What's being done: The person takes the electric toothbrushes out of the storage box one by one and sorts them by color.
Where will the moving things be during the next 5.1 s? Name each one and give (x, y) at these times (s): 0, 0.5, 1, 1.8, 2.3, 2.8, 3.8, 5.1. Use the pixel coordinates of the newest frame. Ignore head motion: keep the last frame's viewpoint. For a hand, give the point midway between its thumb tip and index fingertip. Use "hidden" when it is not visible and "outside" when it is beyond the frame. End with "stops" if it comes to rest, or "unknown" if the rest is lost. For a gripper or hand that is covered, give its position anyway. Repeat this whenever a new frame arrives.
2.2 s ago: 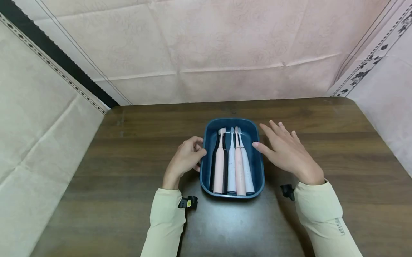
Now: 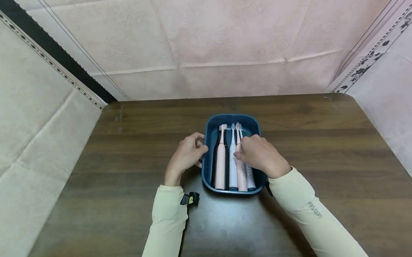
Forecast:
pink electric toothbrush: (241, 163) (240, 164) (238, 160) (240, 140) (248, 123) (258, 118) (295, 106) (283, 98)
right hand: (237, 157) (234, 158) (231, 151) (234, 133) (245, 119) (255, 114) (295, 103) (283, 94)

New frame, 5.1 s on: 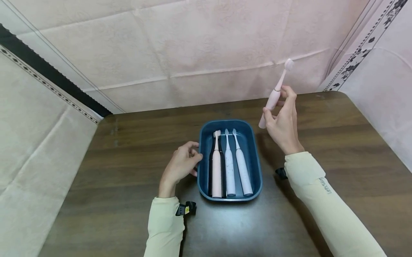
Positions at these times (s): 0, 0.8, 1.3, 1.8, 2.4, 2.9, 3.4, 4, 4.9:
pink electric toothbrush: (272, 101) (268, 106) (266, 109) stops
right hand: (272, 97) (267, 104) (265, 107) (264, 110) (264, 109) (263, 110) (263, 110) (269, 113) (283, 118)

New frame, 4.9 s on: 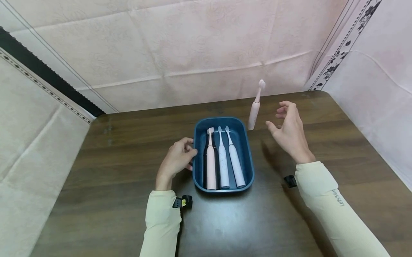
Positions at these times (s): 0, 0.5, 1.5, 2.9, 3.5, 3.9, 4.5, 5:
pink electric toothbrush: (210, 161) (210, 161) (210, 161) (210, 161) (210, 161) (213, 160) (215, 159) (216, 145)
right hand: (272, 114) (255, 110) (214, 121) (203, 149) (203, 157) (204, 152) (205, 149) (207, 135)

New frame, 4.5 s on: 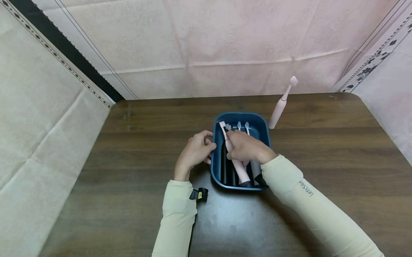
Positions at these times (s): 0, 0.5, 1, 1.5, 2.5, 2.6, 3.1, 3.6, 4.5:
pink electric toothbrush: (234, 156) (237, 142) (244, 125) (252, 119) (281, 112) (288, 112) (303, 115) (297, 110) (294, 99)
right hand: (225, 145) (229, 131) (240, 114) (250, 112) (282, 105) (288, 105) (304, 107) (298, 104) (296, 93)

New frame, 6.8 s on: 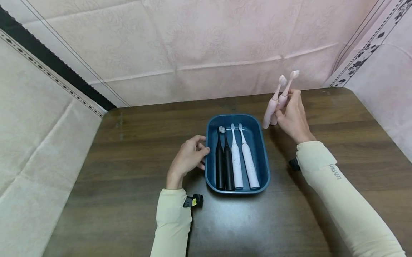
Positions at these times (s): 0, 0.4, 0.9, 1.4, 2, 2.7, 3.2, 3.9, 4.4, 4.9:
right hand: (282, 100) (281, 101) (291, 108) (287, 111) (251, 112) (225, 114) (217, 125) (213, 146) (209, 150) (210, 150)

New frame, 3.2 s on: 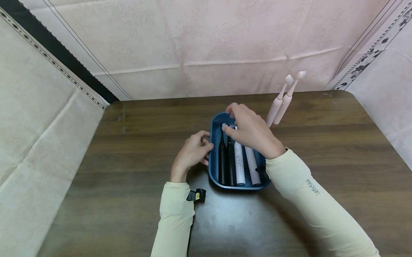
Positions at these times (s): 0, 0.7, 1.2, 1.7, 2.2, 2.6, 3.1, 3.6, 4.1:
black electric toothbrush: (222, 156) (222, 156) (221, 160) (222, 159) (224, 157) (222, 156) (223, 154) (227, 137) (229, 125)
right hand: (223, 121) (216, 142) (213, 146) (214, 146) (217, 141) (214, 142) (216, 137) (223, 120) (227, 112)

